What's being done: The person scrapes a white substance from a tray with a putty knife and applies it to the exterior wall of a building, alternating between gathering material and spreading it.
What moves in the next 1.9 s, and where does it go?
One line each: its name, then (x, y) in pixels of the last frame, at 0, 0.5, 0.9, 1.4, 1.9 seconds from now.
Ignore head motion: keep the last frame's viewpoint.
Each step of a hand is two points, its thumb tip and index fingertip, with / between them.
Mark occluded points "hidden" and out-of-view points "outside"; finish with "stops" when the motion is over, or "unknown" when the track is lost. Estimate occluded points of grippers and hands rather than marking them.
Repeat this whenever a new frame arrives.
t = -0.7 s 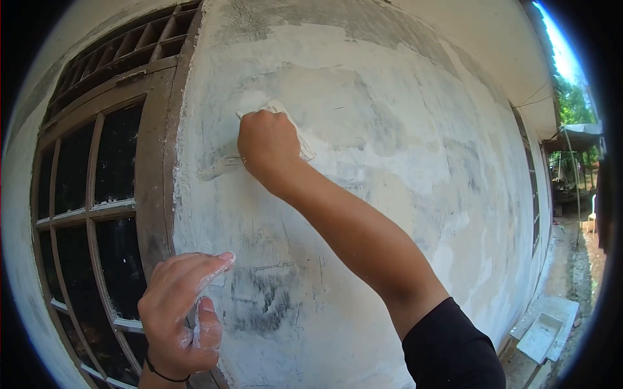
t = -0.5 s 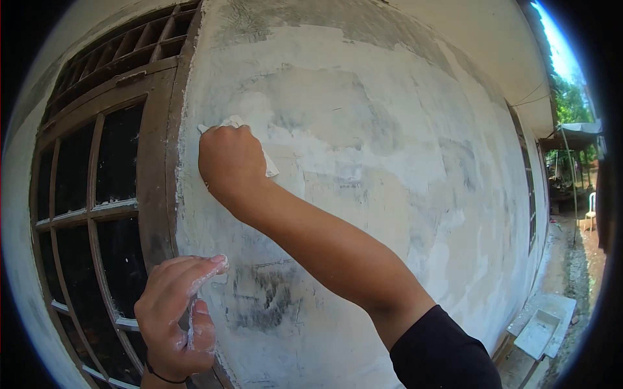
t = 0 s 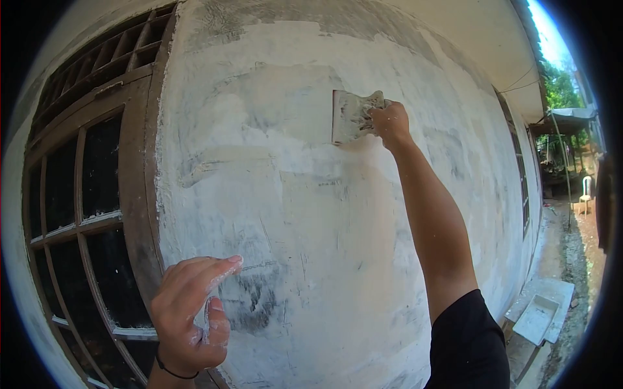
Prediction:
wide putty knife: (356, 116) (347, 76) (226, 121) (276, 83) (378, 70)
left hand: (215, 312)/(229, 267) (213, 329)/(227, 286) (212, 330)/(227, 290) (250, 306)/(270, 268) (264, 289)/(284, 256)
right hand: (372, 112)/(376, 116) (355, 86)/(354, 82) (206, 129)/(205, 128) (295, 69)/(295, 81) (378, 61)/(382, 61)

